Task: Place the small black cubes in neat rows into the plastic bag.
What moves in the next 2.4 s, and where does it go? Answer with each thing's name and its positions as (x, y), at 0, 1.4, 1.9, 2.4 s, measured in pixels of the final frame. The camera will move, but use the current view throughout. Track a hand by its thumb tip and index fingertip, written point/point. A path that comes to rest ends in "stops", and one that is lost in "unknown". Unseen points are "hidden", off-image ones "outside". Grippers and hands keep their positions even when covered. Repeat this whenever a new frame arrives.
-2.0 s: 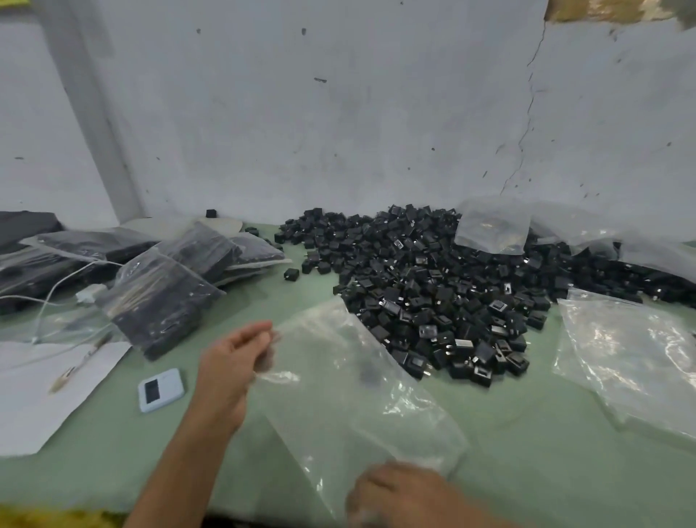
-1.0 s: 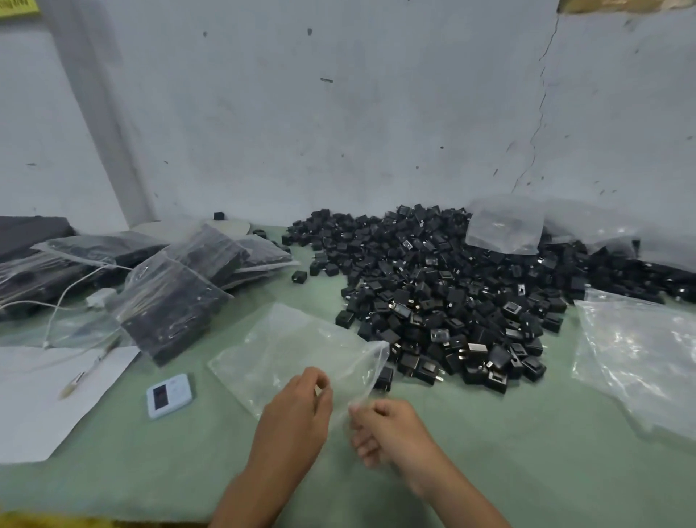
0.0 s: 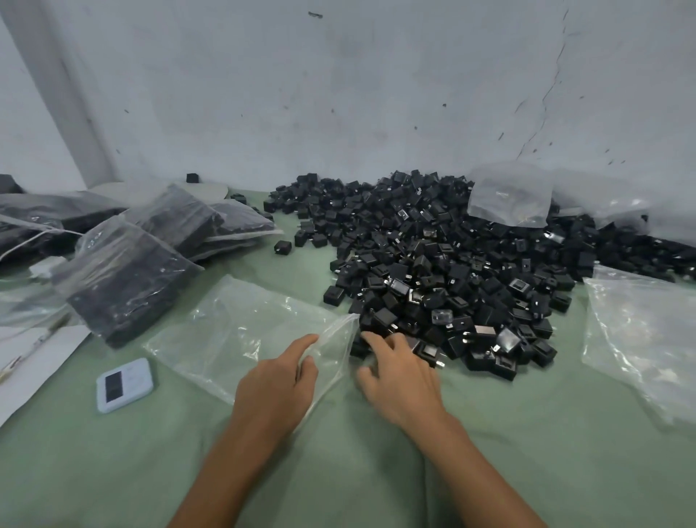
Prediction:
clear plastic zip bag: (256, 340) (383, 420) (393, 432) (420, 451)
small black cube: (361, 346) hidden hidden (283, 384)
left hand: (309, 353)/(317, 326) (430, 480)/(457, 407) (485, 484)/(501, 405) (254, 381)/(264, 385)

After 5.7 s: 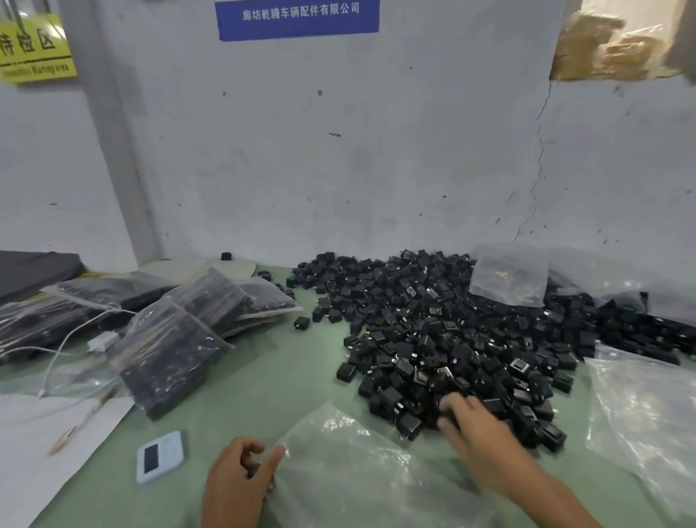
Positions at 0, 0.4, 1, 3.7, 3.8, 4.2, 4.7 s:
clear plastic zip bag: (364, 479) (376, 511) (361, 497) (374, 510) stops
small black cube: (448, 407) (435, 439) (411, 500) (273, 471) stops
small black cube: hidden hidden hidden hidden (373, 414) (379, 411) (486, 453)
left hand: (282, 456)/(264, 459) (280, 449)/(264, 455) (278, 448)/(263, 455) (272, 447)/(278, 456) stops

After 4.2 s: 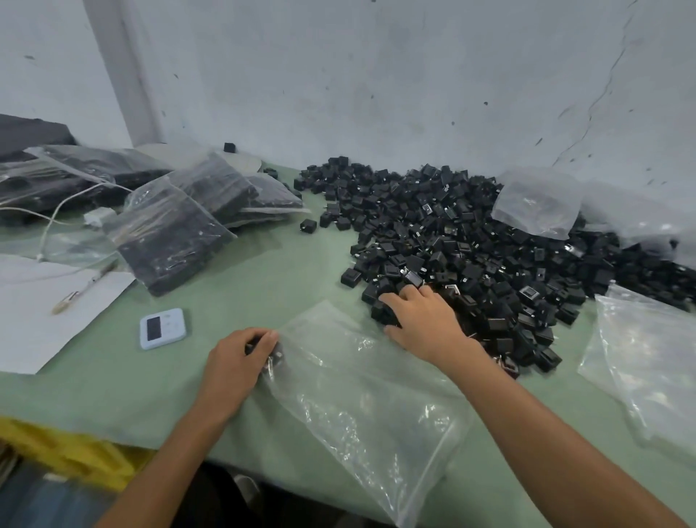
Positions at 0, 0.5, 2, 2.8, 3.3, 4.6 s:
small black cube: (384, 314) (501, 359) (292, 340) (291, 351) (293, 355) (283, 344)
right hand: (387, 319)/(383, 289) (505, 361)/(485, 359) (287, 348)/(295, 339) (274, 346)/(280, 330) (266, 363)/(276, 347) (441, 317)/(426, 311)

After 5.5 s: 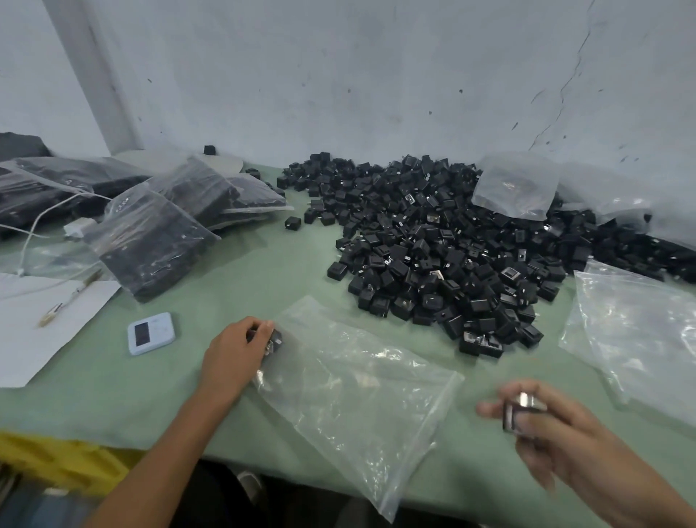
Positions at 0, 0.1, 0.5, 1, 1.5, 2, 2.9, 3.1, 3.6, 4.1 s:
small black cube: (524, 417) (500, 467) (377, 398) (302, 332) (294, 323) (290, 325) (292, 333) (294, 332) (277, 333) (274, 340)
left hand: (266, 320)/(267, 335) (266, 320)/(267, 336) (267, 319)/(268, 335) (269, 320)/(269, 338) (268, 321)/(267, 339) (268, 321)/(268, 338) (275, 315)/(273, 340) stops
right hand: (519, 434)/(499, 409) (497, 488)/(470, 452) (379, 401)/(360, 397) (297, 338)/(301, 324) (273, 335)/(281, 327) (274, 325)/(278, 319) (287, 339)/(282, 317) (290, 341)/(286, 318) (410, 448)/(393, 448) (460, 355)/(475, 342)

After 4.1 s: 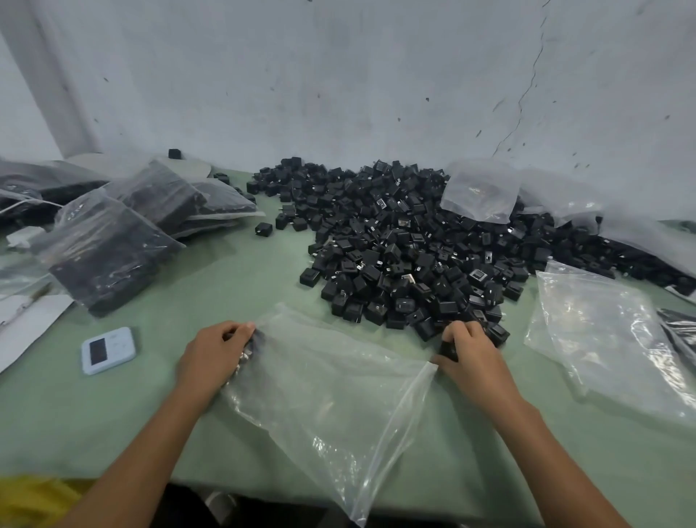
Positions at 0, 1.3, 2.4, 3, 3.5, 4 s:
small black cube: (448, 349) (268, 327) (262, 331) stops
left hand: (249, 321)/(249, 342) (249, 322)/(249, 339) (252, 322)/(246, 334) (250, 322)/(246, 338) (253, 318)/(247, 332) (224, 327)/(229, 339)
right hand: (432, 357)/(446, 344) (273, 335)/(264, 324) (270, 328)/(266, 336) (274, 331)/(271, 334) (277, 335)/(273, 335) (265, 340)/(270, 337)

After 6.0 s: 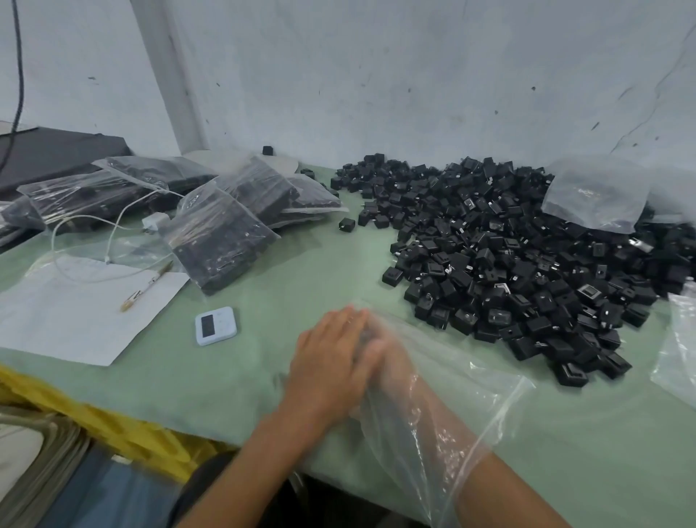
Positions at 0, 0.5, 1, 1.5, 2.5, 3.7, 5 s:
clear plastic zip bag: (430, 403) (405, 380) (430, 404) (426, 406) (412, 398) (419, 399) (419, 399)
small black cube: (571, 375) (571, 375) (571, 375) (571, 375) (580, 379) (380, 331) (356, 318)
left hand: (383, 347)/(374, 313) (493, 425)/(491, 415) (340, 316)/(335, 331) (337, 311)/(334, 323) (341, 313)/(332, 327) (341, 312)/(340, 319) (342, 312)/(339, 317)

